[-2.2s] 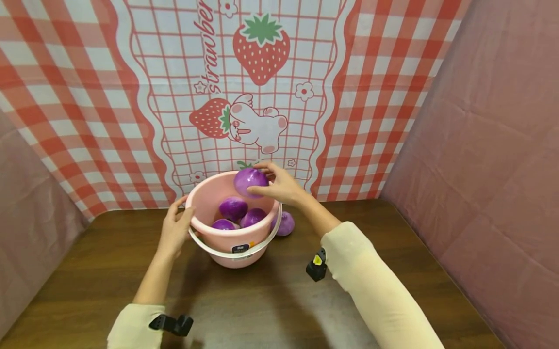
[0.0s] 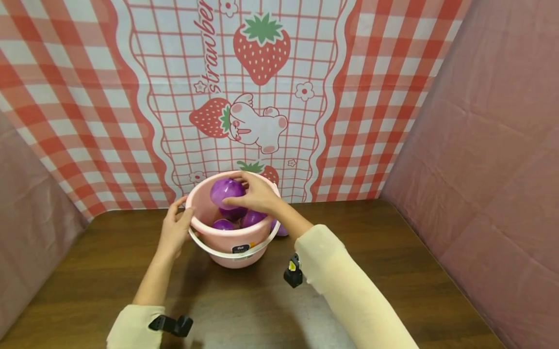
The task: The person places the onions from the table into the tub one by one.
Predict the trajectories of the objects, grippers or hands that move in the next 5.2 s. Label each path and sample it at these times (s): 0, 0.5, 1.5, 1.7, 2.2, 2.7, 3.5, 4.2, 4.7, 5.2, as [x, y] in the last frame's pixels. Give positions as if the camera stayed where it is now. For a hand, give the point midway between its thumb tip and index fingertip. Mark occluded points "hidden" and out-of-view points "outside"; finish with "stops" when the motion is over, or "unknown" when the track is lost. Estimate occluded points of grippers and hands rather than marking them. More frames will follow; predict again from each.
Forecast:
purple onion: [227, 193] [221, 196] [222, 205] [212, 207] stops
right hand: [232, 190] [225, 193] [233, 190] [239, 185] [255, 175] [272, 176] [289, 186] [293, 206] [292, 217] [289, 220]

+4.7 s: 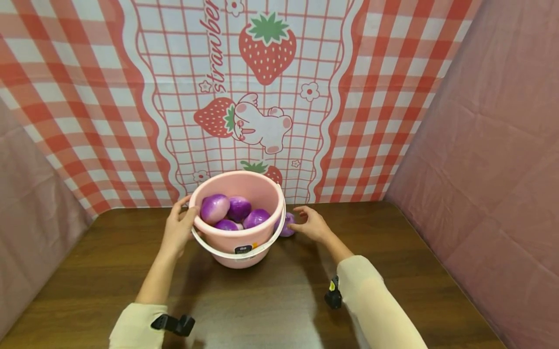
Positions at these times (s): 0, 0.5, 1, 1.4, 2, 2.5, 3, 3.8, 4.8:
purple onion: [286, 225] [288, 224] [289, 222] [289, 222] [291, 221] [298, 215] [303, 207] [308, 193] [306, 181]
right hand: [296, 217] [292, 221] [289, 222] [289, 222] [292, 221] [303, 213] [311, 206] [316, 192] [313, 180]

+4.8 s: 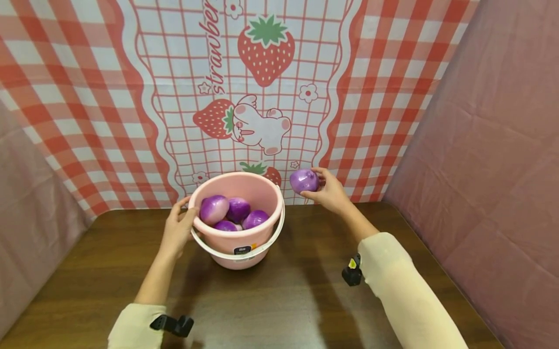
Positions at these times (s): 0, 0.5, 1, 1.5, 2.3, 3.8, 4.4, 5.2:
purple onion: [304, 181] [302, 176] [297, 173] [287, 172] [273, 172] [245, 178] [239, 181] [233, 182]
right hand: [312, 181] [309, 176] [304, 173] [294, 171] [280, 171] [252, 178] [247, 181] [241, 181]

